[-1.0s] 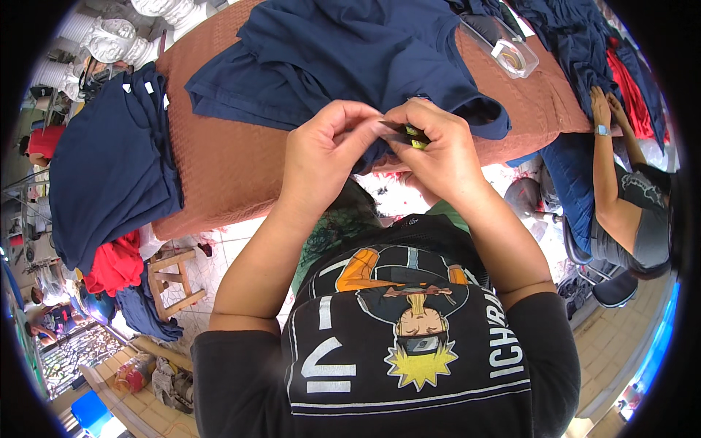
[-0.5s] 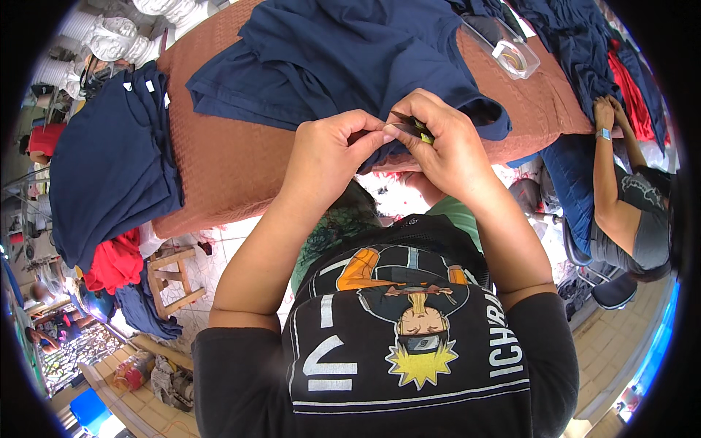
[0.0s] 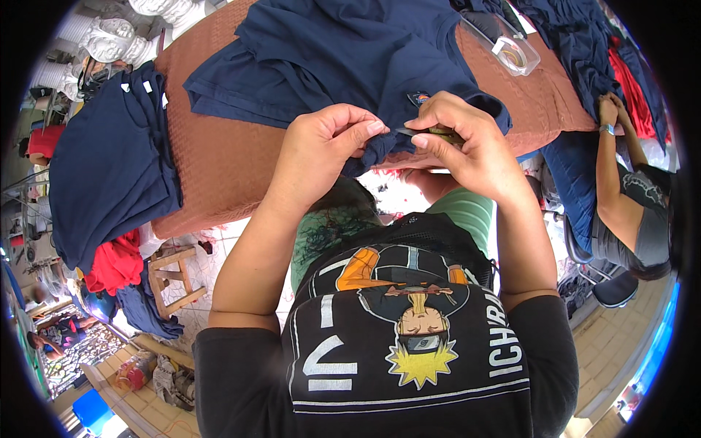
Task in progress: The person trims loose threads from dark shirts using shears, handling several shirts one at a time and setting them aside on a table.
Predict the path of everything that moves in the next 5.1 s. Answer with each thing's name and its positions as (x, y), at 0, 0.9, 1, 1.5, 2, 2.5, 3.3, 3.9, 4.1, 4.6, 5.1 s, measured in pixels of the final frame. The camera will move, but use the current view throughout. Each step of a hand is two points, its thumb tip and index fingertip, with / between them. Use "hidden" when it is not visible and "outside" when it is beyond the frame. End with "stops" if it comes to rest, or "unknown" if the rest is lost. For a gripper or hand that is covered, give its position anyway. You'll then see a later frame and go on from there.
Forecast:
navy T-shirt with logo patch: (348, 66) (345, 81) (345, 81) (346, 70) (348, 66) (350, 63) (344, 61) (343, 63) (345, 60) (335, 83) (339, 73)
black and yellow thread snips: (432, 134) (450, 133) (454, 156) (436, 130) (441, 127) (437, 128) (404, 141) (408, 139) (399, 141) (428, 154) (428, 152)
left hand: (377, 124)/(379, 126) (315, 252)/(316, 225) (341, 234)/(333, 200) (358, 134)/(355, 127) (374, 159)/(373, 123) (357, 111)/(357, 113) (358, 90)/(357, 110) (361, 92)/(358, 115) (369, 100)/(364, 118) (296, 210)/(307, 158) (367, 166)/(361, 148)
right hand: (417, 142)/(419, 127) (431, 150)/(430, 124) (426, 169)/(416, 140) (402, 133)/(403, 130) (407, 129)/(409, 130) (406, 131)/(408, 128) (397, 150)/(397, 130) (400, 148)/(399, 130) (397, 149)/(394, 131) (409, 169)/(408, 141) (393, 158)/(401, 147)

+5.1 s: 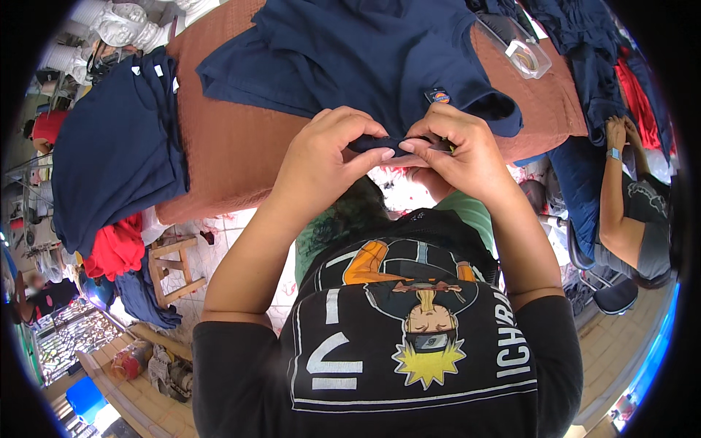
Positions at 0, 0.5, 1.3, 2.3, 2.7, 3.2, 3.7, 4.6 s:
black and yellow thread snips: (445, 146) (435, 151) (435, 136) (447, 109) (443, 129) (430, 143) (434, 146) (470, 121)
left hand: (383, 156)/(378, 137) (378, 123)/(380, 125) (390, 119)/(387, 124) (404, 146)/(401, 136) (390, 130)/(388, 132) (394, 130)/(389, 130) (394, 125)/(389, 121) (319, 204)/(323, 171)
right hand: (409, 149)/(417, 139) (413, 153)/(418, 138) (420, 151)/(420, 132) (413, 110)/(412, 113) (424, 137)/(419, 123) (417, 154)/(419, 140) (420, 153)/(424, 140) (447, 129)/(448, 112)

